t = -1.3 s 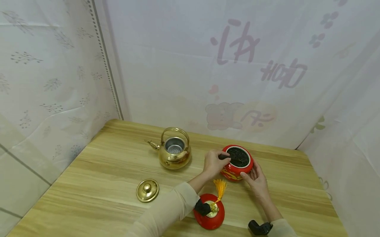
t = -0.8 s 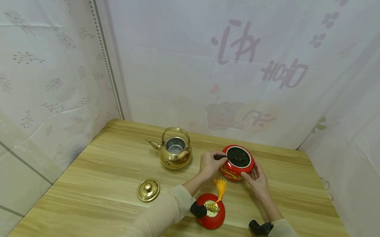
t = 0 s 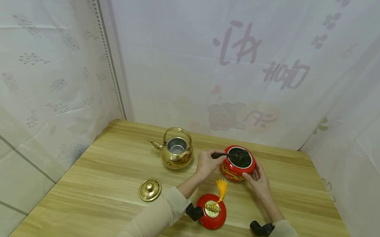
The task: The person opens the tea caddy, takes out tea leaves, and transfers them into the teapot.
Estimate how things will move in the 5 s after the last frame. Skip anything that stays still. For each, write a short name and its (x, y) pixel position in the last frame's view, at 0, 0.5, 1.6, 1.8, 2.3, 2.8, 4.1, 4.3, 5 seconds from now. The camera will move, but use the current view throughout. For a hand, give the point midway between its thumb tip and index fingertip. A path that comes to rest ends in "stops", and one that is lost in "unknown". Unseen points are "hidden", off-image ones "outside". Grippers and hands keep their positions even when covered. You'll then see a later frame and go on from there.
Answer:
dark wooden tea scoop: (227, 155) (226, 154) (205, 149) (198, 148) (173, 150) (160, 150) (164, 145) (164, 145) (165, 141)
left hand: (222, 156) (220, 155) (196, 150) (187, 150) (163, 153) (150, 152) (154, 145) (155, 144) (157, 138)

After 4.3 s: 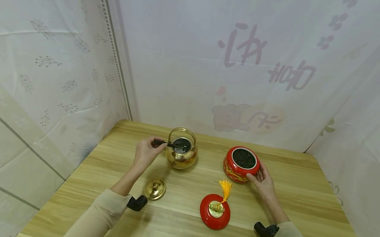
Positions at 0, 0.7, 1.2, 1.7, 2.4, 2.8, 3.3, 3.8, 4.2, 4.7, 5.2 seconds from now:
dark wooden tea scoop: (169, 144) (170, 141) (175, 140) (213, 148) (231, 150) (231, 150) (231, 152) (231, 154) (230, 157) (232, 159) (232, 159)
left hand: (160, 143) (163, 137) (168, 138) (206, 146) (229, 153) (230, 154) (231, 154) (232, 156) (232, 158) stops

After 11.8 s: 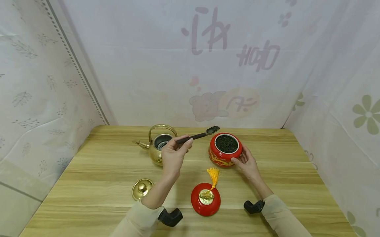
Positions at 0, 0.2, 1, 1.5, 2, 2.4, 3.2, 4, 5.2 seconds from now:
dark wooden tea scoop: (198, 136) (190, 136) (153, 140) (145, 143) (144, 145) (145, 145) (147, 145) (148, 145) (150, 142)
left hand: (185, 139) (177, 139) (139, 143) (132, 146) (131, 147) (132, 148) (133, 147) (135, 145) (138, 140)

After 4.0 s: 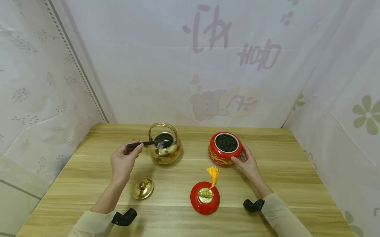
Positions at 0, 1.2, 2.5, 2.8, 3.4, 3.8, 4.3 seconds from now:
dark wooden tea scoop: (148, 143) (150, 141) (146, 142) (142, 144) (128, 150) (114, 158) (111, 164)
left hand: (135, 144) (138, 138) (132, 141) (128, 145) (112, 152) (99, 161) (97, 168)

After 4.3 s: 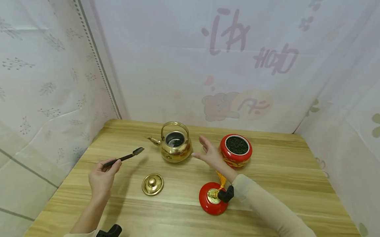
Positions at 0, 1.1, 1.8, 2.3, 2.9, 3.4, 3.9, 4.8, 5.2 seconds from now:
dark wooden tea scoop: (125, 158) (125, 162) (126, 165) (127, 167) stops
left hand: (112, 161) (113, 166) (114, 169) (116, 174) (116, 177) (117, 177) (117, 174) (144, 181) (147, 183)
right hand: (191, 145) (182, 143) stops

